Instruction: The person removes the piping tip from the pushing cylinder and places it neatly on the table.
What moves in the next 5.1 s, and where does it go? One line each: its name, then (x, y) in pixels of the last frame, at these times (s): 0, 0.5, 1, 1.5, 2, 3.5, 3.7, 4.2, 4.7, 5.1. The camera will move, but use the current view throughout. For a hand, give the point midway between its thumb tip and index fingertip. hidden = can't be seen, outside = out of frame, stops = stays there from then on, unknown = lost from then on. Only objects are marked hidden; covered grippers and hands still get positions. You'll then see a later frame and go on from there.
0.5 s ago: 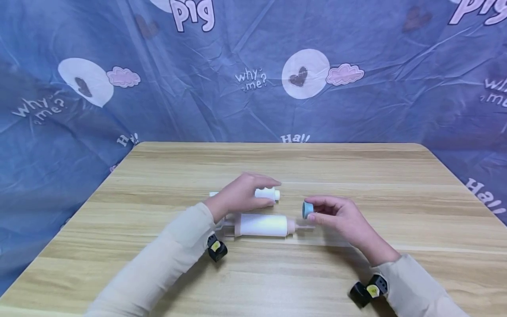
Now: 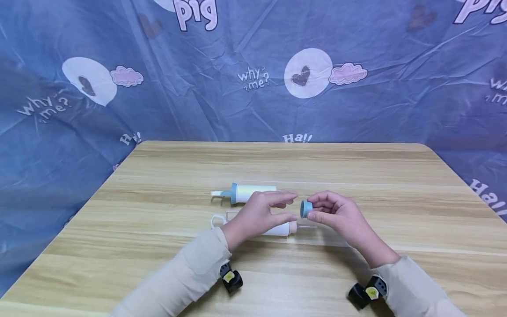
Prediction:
blue coupler ring: (306, 209) (304, 208) (304, 208) (295, 200) (293, 203) (300, 210) (301, 210) (301, 209) (310, 204) (319, 196)
blue piping tip: hidden hidden hidden (307, 206) (303, 205) (291, 211) (292, 210) (292, 209) (296, 203) (300, 193)
left hand: (303, 208) (310, 210) (311, 209) (301, 201) (299, 203) (305, 210) (306, 210) (307, 209) (307, 205) (310, 194)
right hand: (314, 210) (312, 210) (311, 210) (314, 211) (315, 208) (311, 211) (309, 212) (310, 212) (318, 206) (327, 198)

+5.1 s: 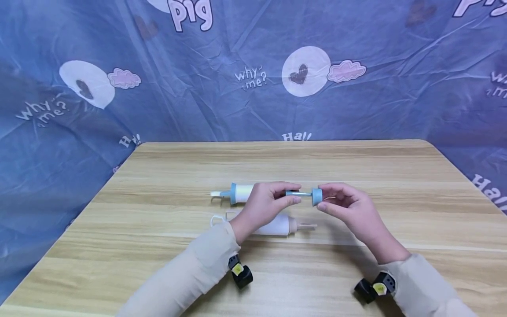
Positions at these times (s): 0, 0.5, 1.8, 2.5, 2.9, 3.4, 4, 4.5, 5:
blue coupler ring: (317, 196) (331, 189) (351, 182) (353, 191) (353, 196) stops
blue piping tip: (297, 194) (301, 187) (326, 184) (331, 194) (332, 197) (331, 196) (330, 196) (323, 196) (323, 196)
left hand: (307, 195) (310, 188) (333, 187) (338, 194) (337, 198) (333, 198) (335, 193) (324, 182) (287, 219)
right hand: (325, 199) (338, 190) (358, 182) (359, 190) (357, 194) (356, 194) (358, 194) (366, 179) (366, 180)

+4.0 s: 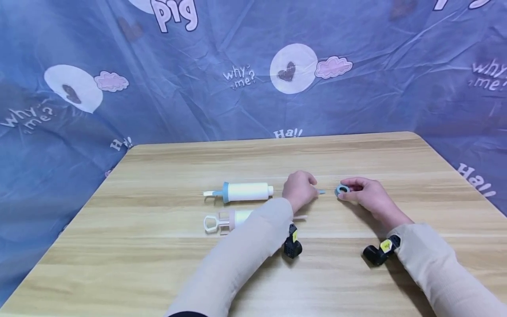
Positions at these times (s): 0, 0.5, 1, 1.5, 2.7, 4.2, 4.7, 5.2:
white piping cylinder with pink cap: (241, 217) (241, 217) (241, 217) (249, 221) (253, 219) (252, 227) (252, 222) (253, 222)
left hand: (324, 189) (312, 180) (276, 217) (273, 226) stops
right hand: (347, 190) (354, 175) (353, 176) (339, 183) (303, 204) (290, 223) (291, 221) (293, 214)

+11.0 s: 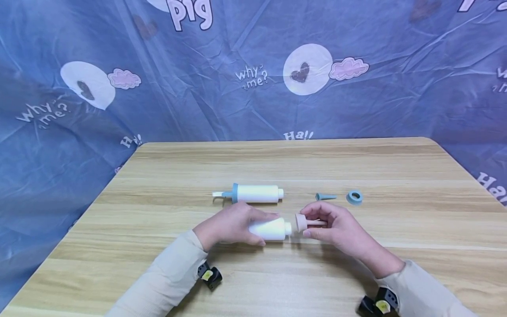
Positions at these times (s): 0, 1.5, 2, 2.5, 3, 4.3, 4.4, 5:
white piping cylinder with pink cap: (261, 230) (239, 228) stops
pink coupler ring: (301, 223) (301, 222) (299, 220) (297, 221) (297, 221) (288, 218) (288, 219) (294, 224)
long pink piping tip: (316, 223) (316, 223) hidden hidden hidden (300, 218) (300, 218) (295, 224)
left hand: (276, 233) (276, 234) (289, 224) (301, 223) (303, 223) (293, 219) (293, 220) (299, 226)
right hand: (307, 225) (308, 224) (306, 222) (305, 223) (304, 223) (316, 219) (316, 220) (311, 226)

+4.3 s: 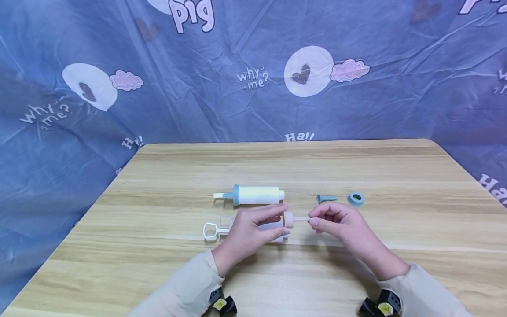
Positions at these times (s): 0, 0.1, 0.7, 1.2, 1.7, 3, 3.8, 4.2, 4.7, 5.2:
pink coupler ring: (288, 219) (289, 220) (295, 225) (297, 228) (297, 228) (298, 227) (317, 221) (333, 216) (356, 213) (375, 213)
long pink piping tip: (301, 219) (301, 219) (295, 225) (286, 228) (286, 228) (288, 227) (297, 224) (305, 225) (322, 225) (339, 225)
left hand: (293, 221) (294, 221) (300, 227) (302, 229) (302, 230) (303, 228) (308, 226) (316, 226) (334, 228) (351, 228)
right hand: (317, 220) (316, 222) (312, 228) (309, 230) (309, 231) (306, 230) (326, 224) (342, 219) (369, 215) (383, 213)

